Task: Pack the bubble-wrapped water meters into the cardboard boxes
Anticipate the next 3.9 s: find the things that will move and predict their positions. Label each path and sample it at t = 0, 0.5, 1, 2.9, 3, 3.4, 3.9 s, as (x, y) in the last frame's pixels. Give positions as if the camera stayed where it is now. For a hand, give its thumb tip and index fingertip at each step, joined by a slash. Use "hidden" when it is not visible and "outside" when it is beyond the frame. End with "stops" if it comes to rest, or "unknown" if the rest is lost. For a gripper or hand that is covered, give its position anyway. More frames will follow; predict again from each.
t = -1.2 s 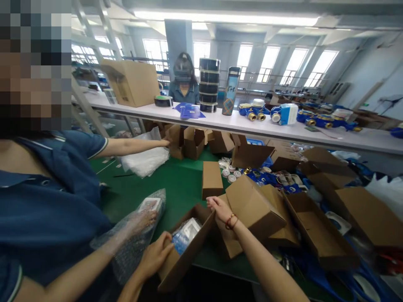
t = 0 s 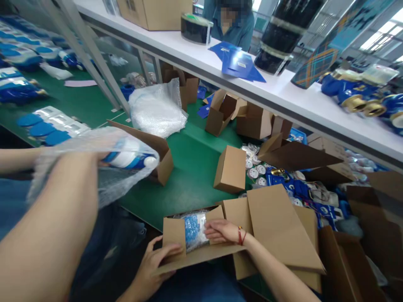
small brown cardboard meter box: (196, 237) (194, 229) (197, 228) hidden hidden hidden (191, 241)
closed brown cardboard meter box: (239, 226) (239, 226) (239, 226) (230, 226) (228, 225) (220, 231) (219, 237)
left hand: (175, 265)/(179, 249) (189, 227)/(186, 208) (186, 226)/(185, 213) unknown
right hand: (210, 221)/(207, 227) (201, 232)/(206, 202) (208, 229)/(208, 206) (250, 250)/(251, 253) (251, 245)/(254, 250) (234, 244)/(240, 235) (244, 209)/(241, 202)

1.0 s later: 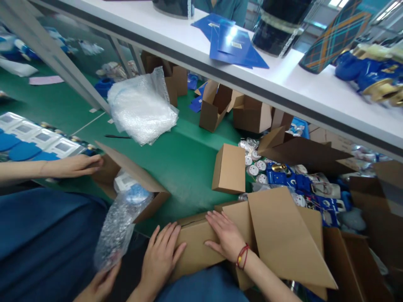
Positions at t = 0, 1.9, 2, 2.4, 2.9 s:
small brown cardboard meter box: (195, 245) hidden hidden hidden (190, 253)
closed brown cardboard meter box: (239, 226) (231, 227) (229, 226) (221, 233) (221, 239)
right hand: (207, 246)/(206, 218) (254, 260)/(255, 260) (255, 254)/(257, 256) (236, 255)/(242, 242) (246, 216)/(242, 207)

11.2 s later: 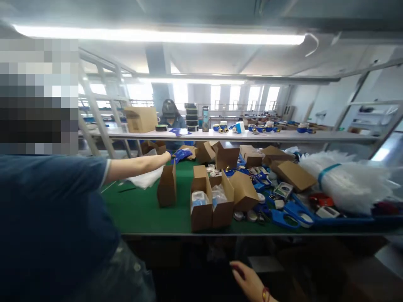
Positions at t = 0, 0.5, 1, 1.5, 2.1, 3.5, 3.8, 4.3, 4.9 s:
small brown cardboard meter box: (201, 208) (196, 198) (181, 199) (181, 199) (182, 207) (179, 200) (181, 192) (186, 177) (186, 177)
small brown cardboard meter box: (222, 204) (222, 204) (222, 204) (222, 204) (222, 204) (222, 204) (223, 202) (214, 215) (199, 216)
right hand: (233, 274)/(228, 267) (231, 183)/(228, 181) (193, 192)/(191, 191) (197, 192)/(198, 194) (191, 197)/(184, 191) (210, 177)/(209, 168) (228, 189)/(230, 189) (215, 193)/(216, 200) (209, 182)/(213, 185)

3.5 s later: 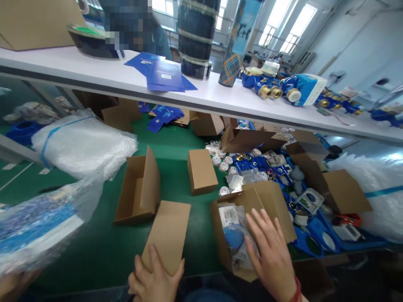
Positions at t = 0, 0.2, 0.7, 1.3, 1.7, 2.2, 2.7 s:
small brown cardboard meter box: (167, 236) (172, 213) (179, 177) stops
small brown cardboard meter box: (238, 235) (241, 234) (228, 255) (206, 258) (209, 260) (201, 253) (208, 254)
left hand: (178, 263)/(151, 250) (192, 215)/(162, 215) (211, 297)/(217, 297) (197, 297)/(201, 300) (213, 263)/(214, 269) (179, 264)/(154, 260) (198, 262)/(194, 253)
right hand: (247, 241)/(247, 217) (277, 258)/(272, 243) (265, 301)/(251, 281) (231, 222)/(234, 222) (217, 247)/(220, 240) (222, 234)/(215, 210) (222, 245)/(215, 230)

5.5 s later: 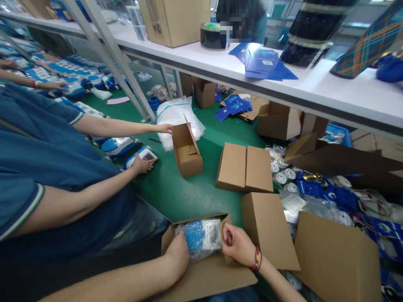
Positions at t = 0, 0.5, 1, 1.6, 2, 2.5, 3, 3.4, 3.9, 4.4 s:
small brown cardboard meter box: (232, 166) (232, 166) (232, 166) (232, 166) (232, 166) (232, 166) (232, 166) (230, 167) (220, 166) (224, 167)
small brown cardboard meter box: (268, 228) (268, 228) (268, 228) (268, 228) (268, 228) (274, 226) (265, 237) (263, 235) (262, 234) (271, 225)
small brown cardboard meter box: (200, 250) (203, 250) (198, 241) (203, 240) (203, 242) (214, 222) (239, 231) (238, 220) stops
right hand: (224, 245)/(227, 241) (225, 245)/(219, 243) (223, 243)/(228, 226) (218, 242)/(218, 224) (218, 239)/(219, 214) (253, 215)/(251, 203) (275, 234)/(279, 232) (276, 236)/(280, 233) (275, 237)/(278, 233) (233, 182)/(234, 177)

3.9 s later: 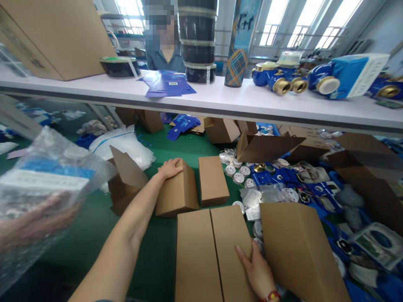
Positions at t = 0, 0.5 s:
small brown cardboard meter box: (233, 252) (231, 238)
left hand: (185, 167)/(182, 160) (190, 184)/(179, 169)
right hand: (242, 249)/(247, 241) (184, 205)/(187, 198)

